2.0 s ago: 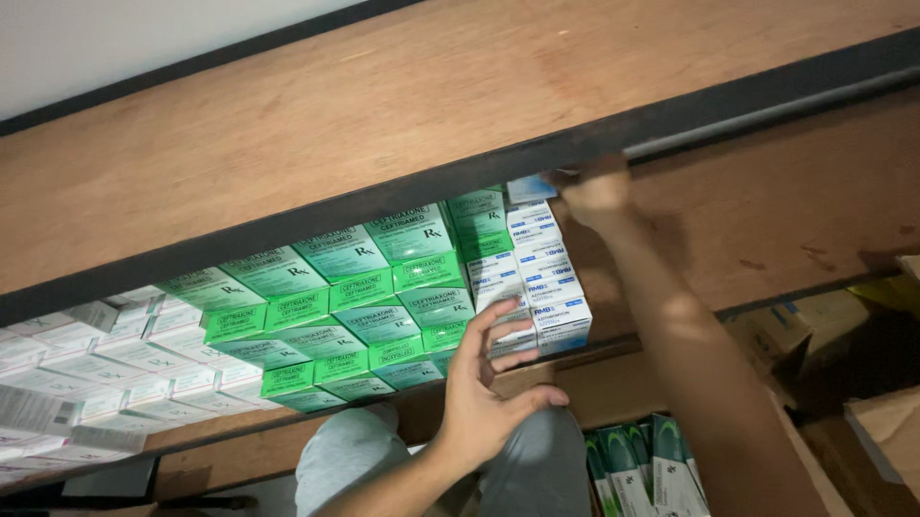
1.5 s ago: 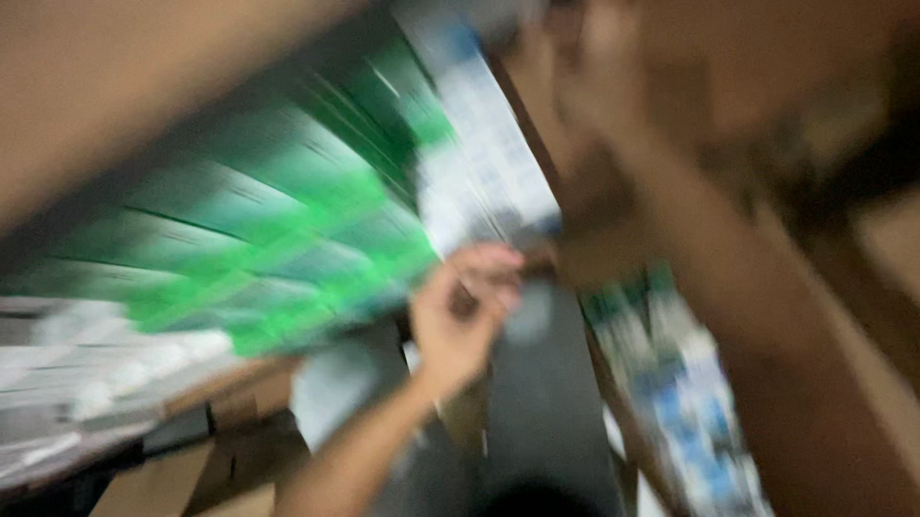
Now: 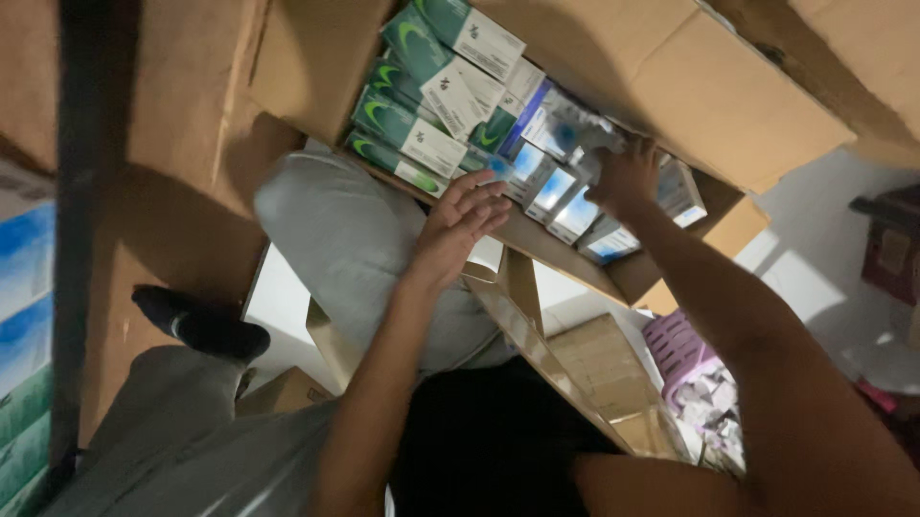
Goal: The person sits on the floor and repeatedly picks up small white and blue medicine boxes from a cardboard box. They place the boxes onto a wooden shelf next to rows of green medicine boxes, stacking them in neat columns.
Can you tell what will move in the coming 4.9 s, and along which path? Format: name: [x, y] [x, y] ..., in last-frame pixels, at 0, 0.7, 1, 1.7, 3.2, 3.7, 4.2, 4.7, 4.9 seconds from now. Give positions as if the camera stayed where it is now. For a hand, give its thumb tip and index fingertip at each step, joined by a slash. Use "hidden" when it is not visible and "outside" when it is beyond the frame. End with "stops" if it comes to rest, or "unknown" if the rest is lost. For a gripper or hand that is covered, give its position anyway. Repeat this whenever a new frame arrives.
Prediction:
white and blue azithromycin box: hidden [290, 475] outside outside outside stops
left hand: [486, 209]/[489, 177] outside outside outside outside outside outside outside outside
right hand: [586, 197]/[591, 147] outside/[6, 397] outside unknown

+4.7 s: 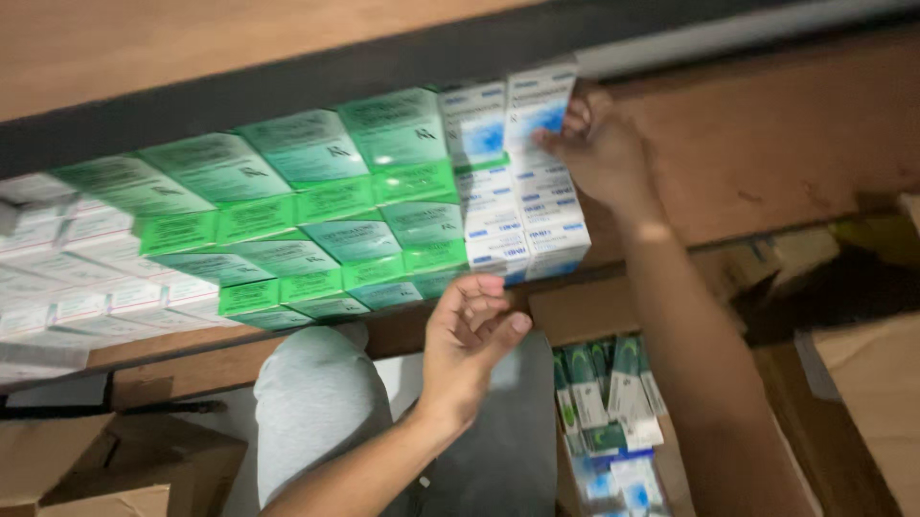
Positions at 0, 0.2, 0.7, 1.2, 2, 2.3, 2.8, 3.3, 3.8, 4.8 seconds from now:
white and blue azithromycin box: [540, 108] [525, 120] stops
white and blue azithromycin box: hidden hidden hidden hidden hidden hidden [613, 457] [653, 409] [642, 407] [505, 408]
white and blue azithromycin box: hidden hidden hidden hidden hidden hidden hidden [680, 377] [673, 329] [516, 309]
white and blue azithromycin box: hidden hidden hidden hidden hidden hidden hidden [603, 395] [554, 369] [414, 336]
white and blue azithromycin box: hidden hidden hidden hidden hidden hidden hidden [637, 346] [592, 296] [359, 285]
left hand: [524, 324]/[499, 285] [522, 328]/[504, 284] [633, 435]/[639, 417] [620, 439]/[620, 422] [619, 426]/[621, 415] [607, 413]/[616, 410] [586, 398]/[597, 397] [616, 448]/[603, 396] [626, 465]/[619, 370] [414, 365]/[364, 286]
right hand: [540, 125]/[546, 93] [638, 198]/[680, 159] [620, 490]/[616, 473] outside outside/[638, 480] outside/[640, 473] [616, 483]/[620, 433] [679, 419]/[678, 381] [671, 437]/[687, 338] [535, 463]/[547, 286]

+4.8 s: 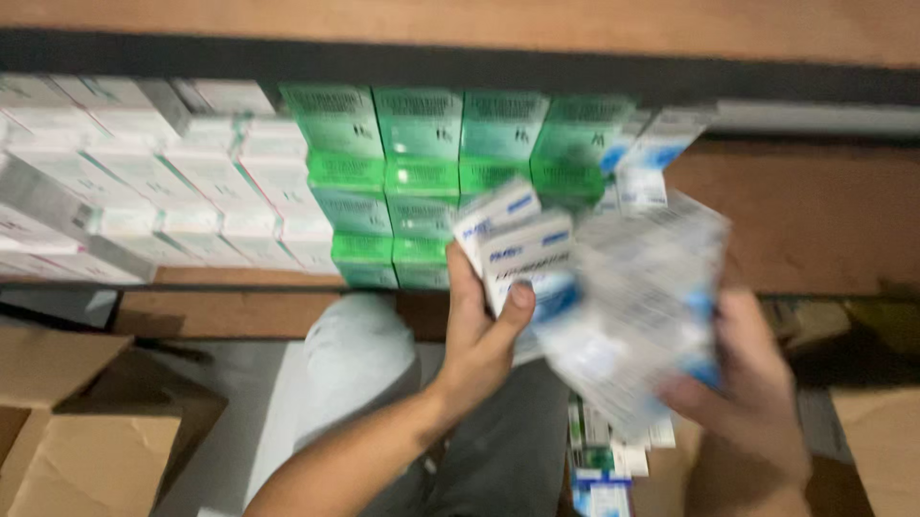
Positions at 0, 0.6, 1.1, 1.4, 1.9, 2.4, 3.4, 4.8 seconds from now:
white and blue azithromycin box: [618, 345] [501, 322] [572, 315] [533, 339] [528, 362] [556, 322] [528, 303] [598, 153]
white and blue azithromycin box: [654, 258] [483, 268] [527, 281] [520, 291] [522, 312] [546, 268] [408, 266] [480, 284]
white and blue azithromycin box: [532, 273] [464, 233] [504, 240] [500, 247] [511, 266] [542, 226] [431, 218] [459, 225]
white and blue azithromycin box: [496, 215] [423, 203] [485, 195] [480, 204] [498, 223] [539, 191] [435, 179] [456, 182]
left hand: [535, 293]/[488, 222] [447, 309]/[427, 216] [472, 289]/[473, 215] [456, 299]/[473, 223] [456, 310]/[491, 229] [560, 370]/[483, 206] [418, 301]/[439, 250] [473, 299]/[422, 219]
right hand: [661, 382]/[671, 253] [501, 386]/[526, 247] [537, 372]/[558, 234] [505, 388]/[547, 233] [499, 409]/[563, 227] [534, 369]/[591, 224] [543, 347]/[560, 267] [609, 217]/[617, 190]

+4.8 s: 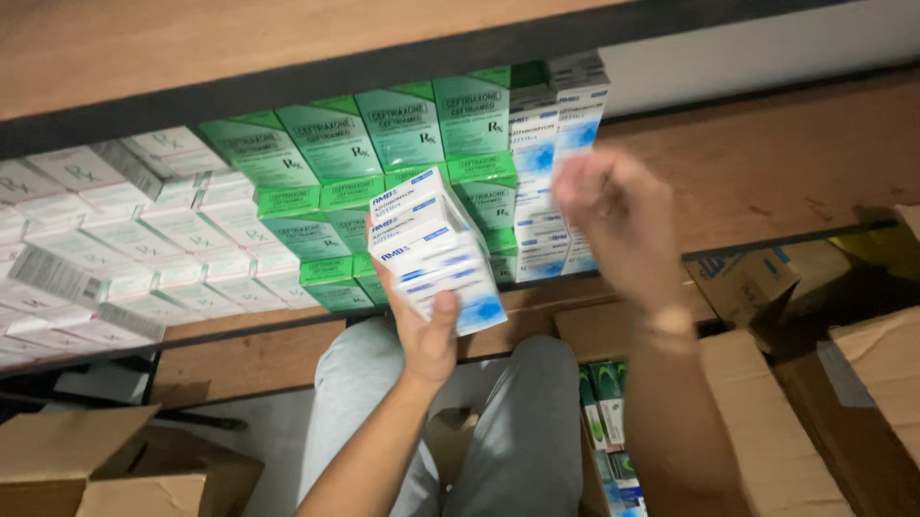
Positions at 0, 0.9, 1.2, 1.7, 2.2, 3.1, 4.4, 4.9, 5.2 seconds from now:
white and blue azithromycin box: [453, 287] [610, 134] [586, 138] [591, 132] [591, 132] [591, 132] hidden hidden hidden
white and blue azithromycin box: [420, 237] [432, 271] [435, 271] [448, 270] [501, 284] [537, 162] [538, 155] stops
white and blue azithromycin box: [408, 198] [403, 219] [406, 217] [425, 219] [467, 261] [441, 272] [594, 151] stops
left hand: [443, 302]/[388, 238] [412, 284]/[392, 240] [417, 283]/[399, 240] [442, 292]/[415, 237] [517, 315]/[458, 247] [472, 283]/[439, 253] [550, 329]/[535, 269] stops
right hand: [552, 200]/[555, 174] [626, 147]/[636, 111] [590, 151]/[605, 117] [610, 157]/[665, 96] [527, 296]/[525, 238] [542, 177]/[566, 139] [596, 172]/[600, 152] [593, 166]/[606, 131] [557, 185]/[593, 142]

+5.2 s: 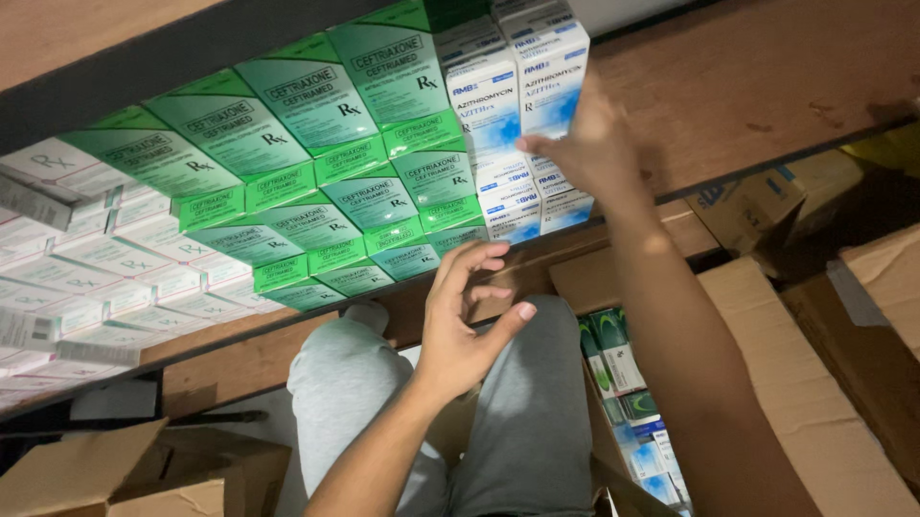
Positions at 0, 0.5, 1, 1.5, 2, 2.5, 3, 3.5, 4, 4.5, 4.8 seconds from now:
white and blue azithromycin box: hidden hidden hidden hidden hidden hidden [672, 493] [678, 431] [643, 340] [621, 351] [616, 333]
white and blue azithromycin box: hidden hidden hidden hidden hidden hidden hidden hidden [643, 366] [681, 378] [632, 360]
left hand: [526, 310]/[505, 249] [525, 310]/[503, 249] [561, 329]/[556, 292] [613, 374]/[617, 361] [628, 361]/[629, 354] [633, 352]/[633, 348] [620, 347]/[619, 338] [646, 387]/[643, 346] [635, 389]/[618, 355] [619, 374]/[606, 344] [635, 388]/[618, 343]
right hand: [520, 142]/[554, 84] [516, 138]/[553, 61] unknown

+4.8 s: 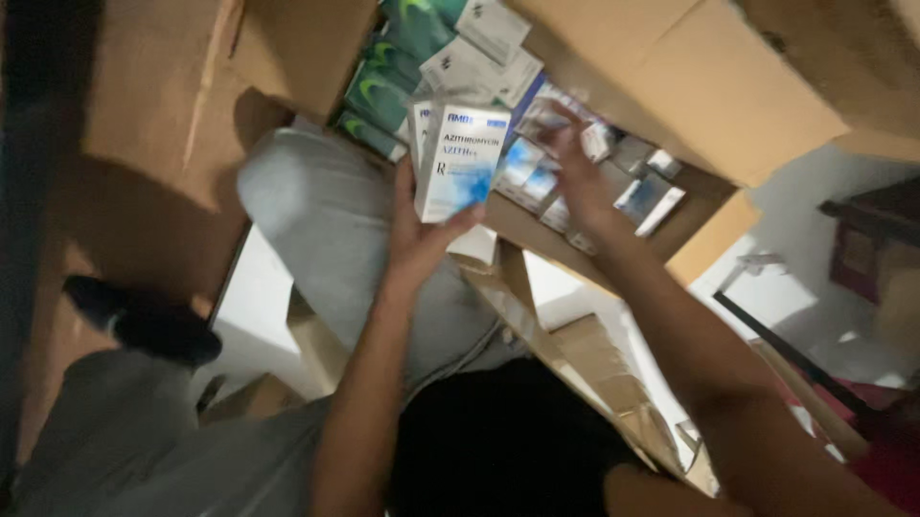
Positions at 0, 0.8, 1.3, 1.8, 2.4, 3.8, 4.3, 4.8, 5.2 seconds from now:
white and blue azithromycin box: [423, 136] [404, 122] [448, 145] [468, 140] [483, 164] [436, 144] [441, 165] [439, 185] hidden
white and blue azithromycin box: [463, 161] [444, 152] [465, 160] [482, 160] [461, 181] [424, 163] [435, 190] [439, 206] hidden
white and blue azithromycin box: [650, 203] [572, 200] [513, 179] [501, 197] [427, 206] [413, 196] [469, 214] [462, 218] [397, 273]
white and blue azithromycin box: hidden hidden hidden hidden [575, 204] [566, 200] [509, 256] [496, 265] [471, 362]
left hand: [481, 204]/[437, 143] [444, 189]/[410, 134] [487, 214]/[432, 153] [508, 232]/[447, 153] [408, 233]/[431, 194] [423, 207]/[416, 179] [436, 252]/[424, 175] [447, 276]/[439, 196] [382, 324]/[444, 222]
right hand: [553, 146]/[562, 118] [597, 206]/[580, 164] [518, 204]/[544, 168] [506, 233]/[518, 153] [578, 231]/[572, 217] [606, 199]/[576, 140] [511, 234]/[509, 161] [491, 235]/[484, 201] [459, 343]/[428, 252]

